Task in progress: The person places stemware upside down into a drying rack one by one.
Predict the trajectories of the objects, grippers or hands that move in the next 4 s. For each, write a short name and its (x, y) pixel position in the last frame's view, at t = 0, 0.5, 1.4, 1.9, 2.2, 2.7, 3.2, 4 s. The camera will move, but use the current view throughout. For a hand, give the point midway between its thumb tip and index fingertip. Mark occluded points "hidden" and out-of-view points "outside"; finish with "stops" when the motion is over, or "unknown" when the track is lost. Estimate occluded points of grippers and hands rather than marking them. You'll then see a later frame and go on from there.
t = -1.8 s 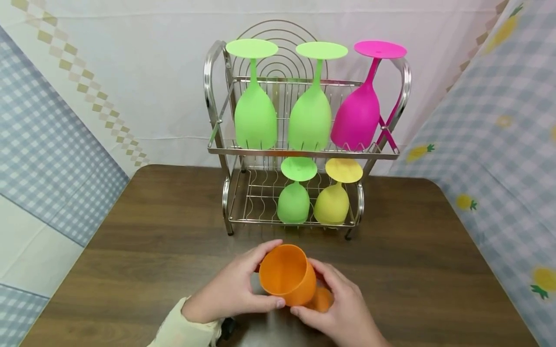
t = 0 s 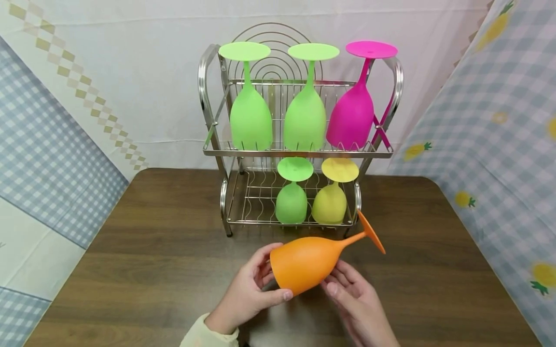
orange plastic goblet: (319, 258) (324, 265) (301, 250) (273, 227) (263, 216) (257, 205) (256, 199) (250, 189)
left hand: (290, 265) (296, 272) (223, 217) (227, 203) (229, 205) (229, 207) stops
right hand: (329, 267) (328, 261) (302, 248) (274, 225) (265, 214) (259, 203) (259, 194) (254, 184)

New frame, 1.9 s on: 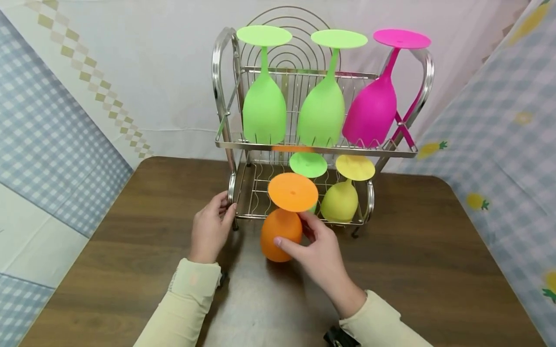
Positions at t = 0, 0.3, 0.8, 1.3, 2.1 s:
orange plastic goblet: (284, 225) (273, 213) (267, 201) (265, 195) (259, 184)
right hand: (285, 222) (276, 211) (269, 199) (269, 190) (263, 179)

